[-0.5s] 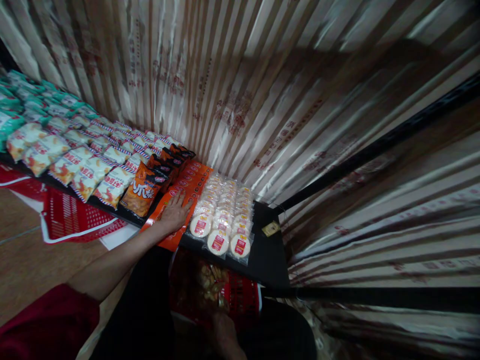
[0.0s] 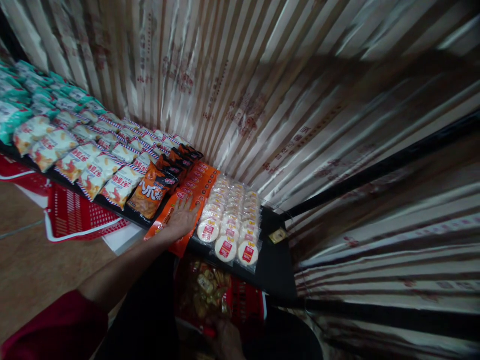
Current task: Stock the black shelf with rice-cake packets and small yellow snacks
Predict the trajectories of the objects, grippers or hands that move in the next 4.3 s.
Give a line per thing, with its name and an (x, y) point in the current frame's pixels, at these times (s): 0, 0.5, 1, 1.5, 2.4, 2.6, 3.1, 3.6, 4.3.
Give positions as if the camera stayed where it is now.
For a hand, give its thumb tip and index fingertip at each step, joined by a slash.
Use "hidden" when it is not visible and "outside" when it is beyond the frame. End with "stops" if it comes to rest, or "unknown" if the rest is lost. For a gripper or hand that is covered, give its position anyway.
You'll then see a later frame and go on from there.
left hand: (196, 214)/(199, 204) (195, 211)/(200, 201) (199, 197)/(203, 191) (201, 197)/(204, 191) (197, 198)/(201, 187) (197, 198)/(202, 191) (201, 202)/(201, 196) (200, 203)/(199, 195) (199, 214)/(201, 204)

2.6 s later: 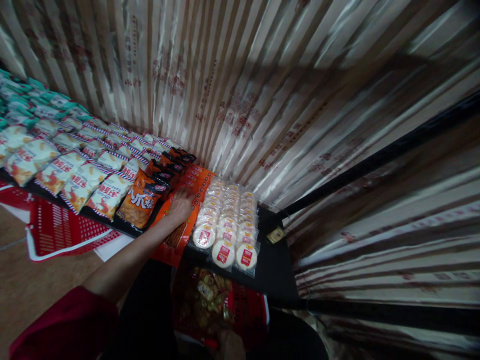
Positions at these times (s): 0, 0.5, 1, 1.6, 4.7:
left hand: (191, 203)/(195, 195) (194, 207)/(194, 201) (194, 207)/(193, 199) (193, 220)/(195, 209) (204, 295)/(209, 287)
right hand: (213, 347)/(208, 332) (211, 348)/(207, 333) (216, 350)/(207, 335) (222, 345)/(214, 340) (215, 299)/(208, 298)

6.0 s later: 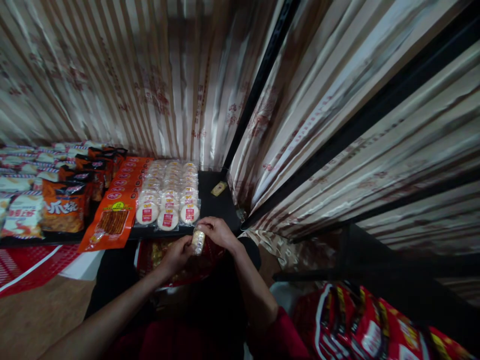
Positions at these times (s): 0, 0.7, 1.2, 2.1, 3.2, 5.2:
small yellow snack packet: (198, 241) (208, 230) (210, 226) (212, 220) (214, 205) hidden
left hand: (195, 246)/(198, 244) (208, 230)/(209, 231) (209, 224)/(209, 221) (209, 216)/(212, 218) (217, 211)/(217, 208) unknown
right hand: (199, 227)/(196, 228) (212, 212)/(206, 214) (217, 207)/(210, 210) (223, 207)/(217, 209) (219, 197)/(220, 195) unknown

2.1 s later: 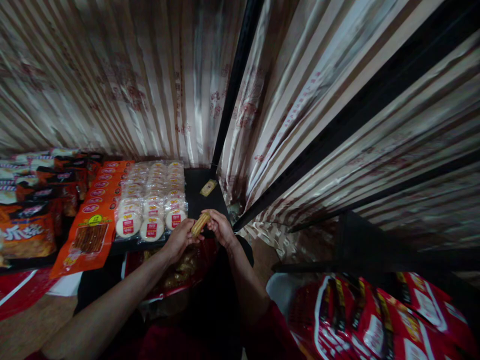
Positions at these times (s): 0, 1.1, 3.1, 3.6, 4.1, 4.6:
small yellow snack packet: (200, 224) (202, 207) hidden hidden (189, 165) (189, 166)
left hand: (195, 222)/(198, 223) (203, 215)/(203, 212) unknown
right hand: (209, 211)/(203, 213) (204, 200)/(207, 196) unknown

